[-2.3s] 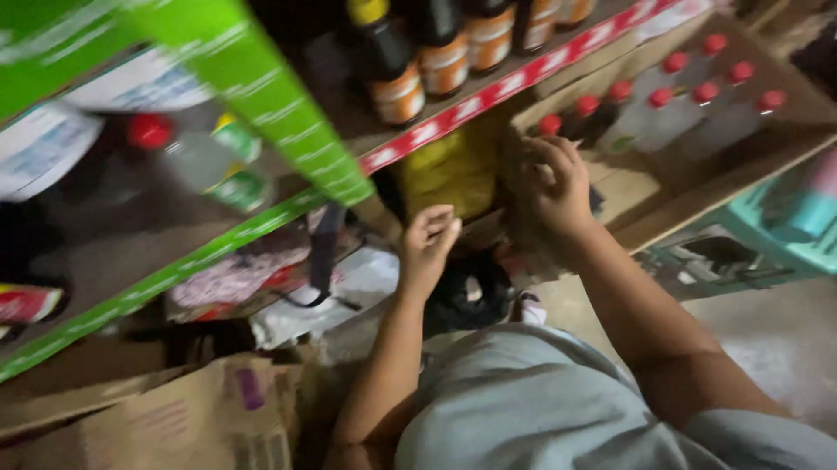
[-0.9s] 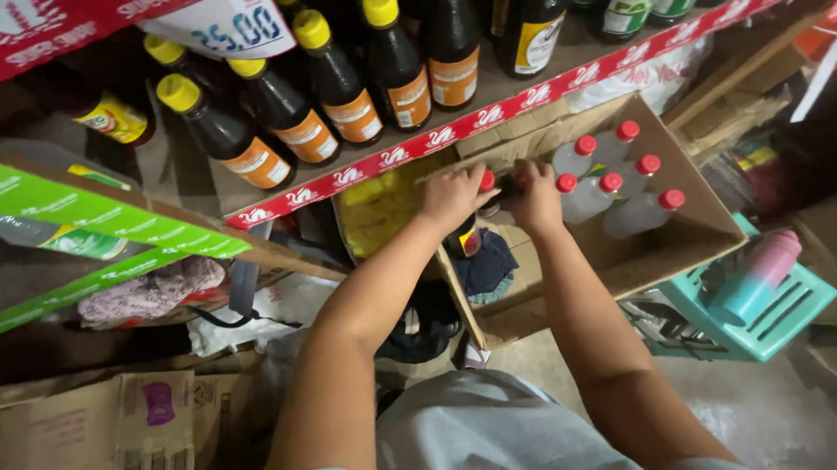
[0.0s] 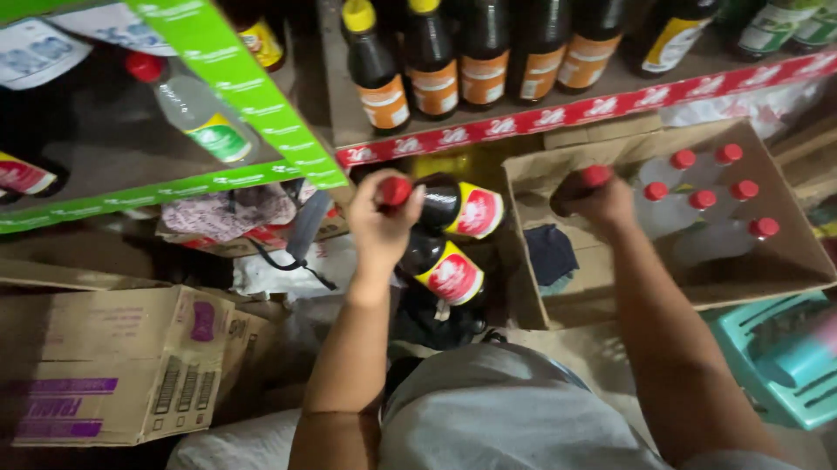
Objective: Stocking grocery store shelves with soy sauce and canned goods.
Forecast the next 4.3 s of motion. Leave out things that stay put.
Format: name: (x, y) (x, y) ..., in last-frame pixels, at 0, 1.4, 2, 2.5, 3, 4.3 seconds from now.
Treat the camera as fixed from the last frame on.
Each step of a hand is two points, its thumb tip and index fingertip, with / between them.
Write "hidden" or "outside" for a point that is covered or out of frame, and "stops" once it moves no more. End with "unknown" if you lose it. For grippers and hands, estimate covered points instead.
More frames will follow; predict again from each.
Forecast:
red-capped soy sauce bottle: (579, 193) (310, 282) (248, 268) (69, 228) (58, 162) outside
red-capped soy sauce bottle: (451, 206) (226, 300) (198, 312) (189, 303) (178, 301) (120, 170)
red-capped soy sauce bottle: (438, 262) (255, 345) (235, 356) (231, 345) (227, 341) (194, 327)
left hand: (419, 190)/(399, 178) (235, 291)/(213, 285) (215, 301)/(190, 297) (208, 295)/(188, 294) (200, 294)/(183, 293) (163, 281)/(119, 265)
right hand: (566, 204)/(588, 178) (359, 238)/(329, 261) (307, 238)/(296, 239) (154, 247)/(141, 179) (132, 179)/(124, 123) (162, 200)/(159, 126)

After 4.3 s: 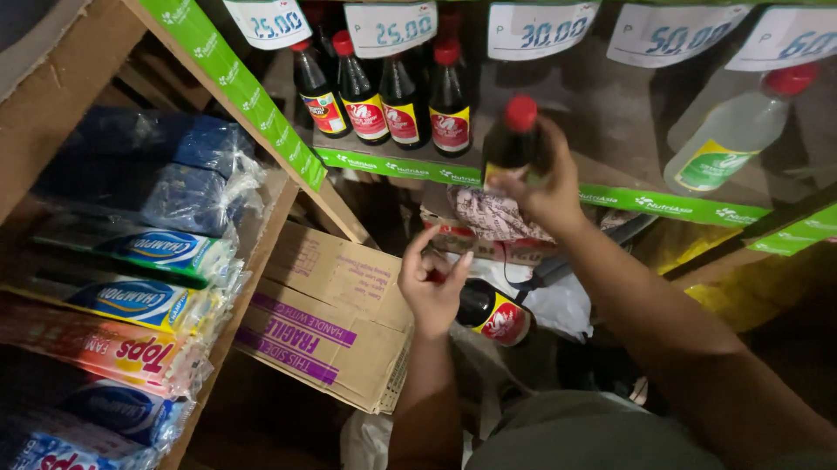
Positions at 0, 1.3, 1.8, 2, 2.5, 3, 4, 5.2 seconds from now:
red-capped soy sauce bottle: (511, 150) (500, 72) stops
red-capped soy sauce bottle: (488, 311) (504, 165) (507, 119) (498, 103) (483, 97) (480, 89) stops
left hand: (468, 256)/(438, 228) (450, 178)/(431, 158) (478, 152)/(451, 133) (480, 143)/(450, 126) (476, 154)/(439, 136) (560, 236)/(558, 219) outside outside
right hand: (490, 183)/(528, 120) (481, 201)/(513, 148) (480, 150)/(524, 104) (477, 136)/(513, 100) (484, 137)/(508, 92) (611, 278)/(607, 258) outside outside

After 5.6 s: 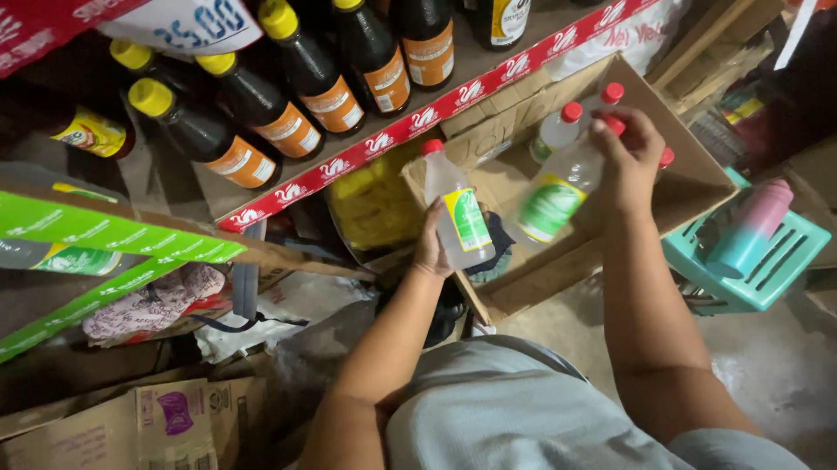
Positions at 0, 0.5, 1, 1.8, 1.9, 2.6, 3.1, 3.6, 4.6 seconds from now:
clear red-capped vinegar bottle: (456, 209) (405, 243) (222, 343) (128, 342) (106, 346) (15, 299) (45, 232) (60, 214) (8, 236)
clear red-capped vinegar bottle: (562, 187) (489, 209) (283, 283) (98, 223) (95, 213) (95, 188) hidden hidden hidden
left hand: (438, 199)/(473, 192) (330, 236)/(367, 212) (186, 320)/(215, 284) (136, 327)/(176, 297) (119, 330)/(165, 299) (101, 286)/(66, 245) (124, 231)/(92, 192) (130, 211)/(96, 169) (167, 250)/(96, 242)
right hand: (593, 126)/(602, 116) (498, 136)/(496, 127) (272, 311)/(257, 238) (96, 259)/(50, 202) (98, 257)/(54, 198) (147, 235)/(128, 207) (186, 218)/(181, 200) (189, 212)/(187, 153) (224, 281)/(189, 248)

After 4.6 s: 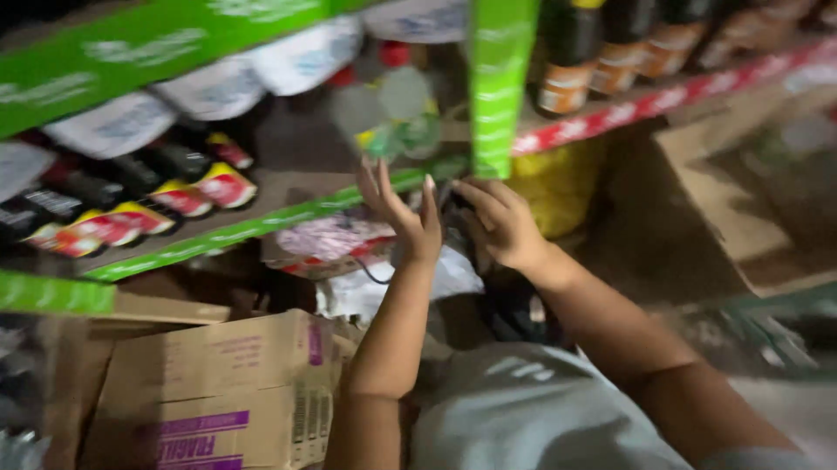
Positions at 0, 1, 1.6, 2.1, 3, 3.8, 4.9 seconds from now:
clear red-capped vinegar bottle: hidden outside (823, 168) (769, 176) (694, 187) (515, 249) (329, 308)
clear red-capped vinegar bottle: hidden outside outside (803, 166) (784, 178) (574, 225) (308, 156)
left hand: (428, 178)/(380, 158) (732, 220)/(756, 187) (769, 225)/(749, 170) (700, 172)/(738, 195) (630, 165)/(675, 167) (455, 228)/(506, 207) (311, 302)/(361, 274)
right hand: (469, 216)/(464, 175) (828, 195)/(835, 171) (831, 151)/(819, 140) (802, 165)/(835, 134) (790, 117)/(780, 101) (574, 242)/(555, 194) (337, 185)/(336, 118)

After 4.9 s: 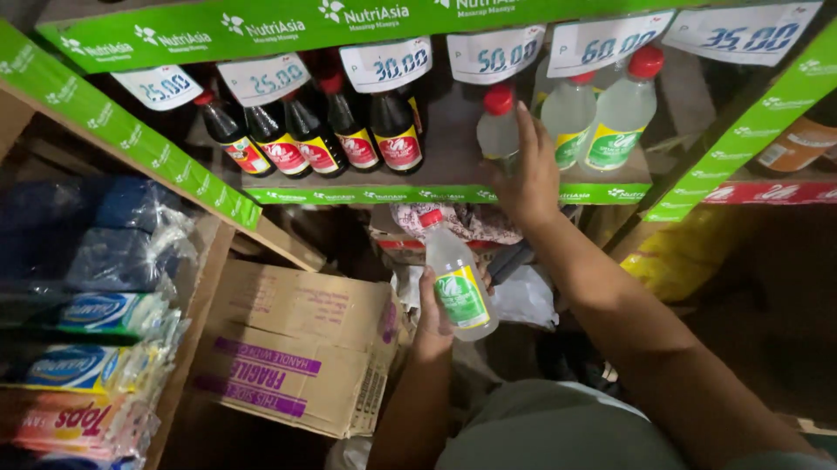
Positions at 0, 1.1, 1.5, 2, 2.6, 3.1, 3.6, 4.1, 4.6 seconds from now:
clear red-capped vinegar bottle: (456, 278) (514, 174) (515, 134) (519, 120) (528, 104) stops
clear red-capped vinegar bottle: (500, 131) (511, 101) (511, 101) hidden hidden hidden hidden hidden hidden
left hand: (422, 267)/(473, 258) (507, 196)/(481, 161) (519, 162)/(498, 134) (522, 160)/(490, 133) (541, 184)/(507, 154) (752, 288)/(783, 265) outside outside outside/(835, 271)
right hand: (485, 167)/(524, 103) (504, 232)/(529, 180) (510, 190)/(542, 142) (519, 193)/(527, 168) (563, 239)/(563, 202) (793, 278)/(799, 262) outside outside outside

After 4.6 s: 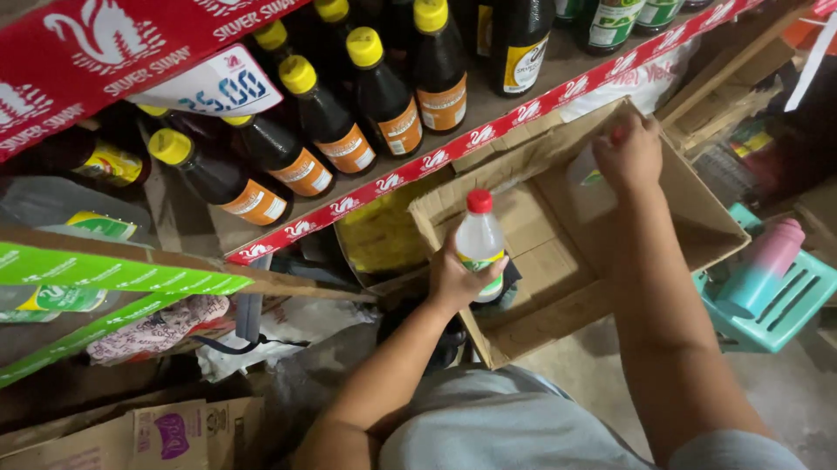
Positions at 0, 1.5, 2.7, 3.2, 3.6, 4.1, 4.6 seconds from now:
clear red-capped vinegar bottle: (480, 248) (332, 320) (34, 468) (60, 435) (98, 409) (87, 375) (62, 299)
clear red-capped vinegar bottle: (595, 159) (340, 356) outside outside outside outside outside
left hand: (505, 260)/(474, 223) (319, 327)/(322, 279) outside/(58, 393) (91, 439)/(85, 377) (126, 413)/(118, 362) (120, 367)/(96, 344) (87, 316)/(11, 281)
right hand: (601, 139)/(619, 118) (430, 277)/(398, 225) (110, 317)/(87, 243) (105, 298)/(105, 245) (140, 281)/(142, 275) (128, 285)/(105, 264) (130, 314)/(94, 270)

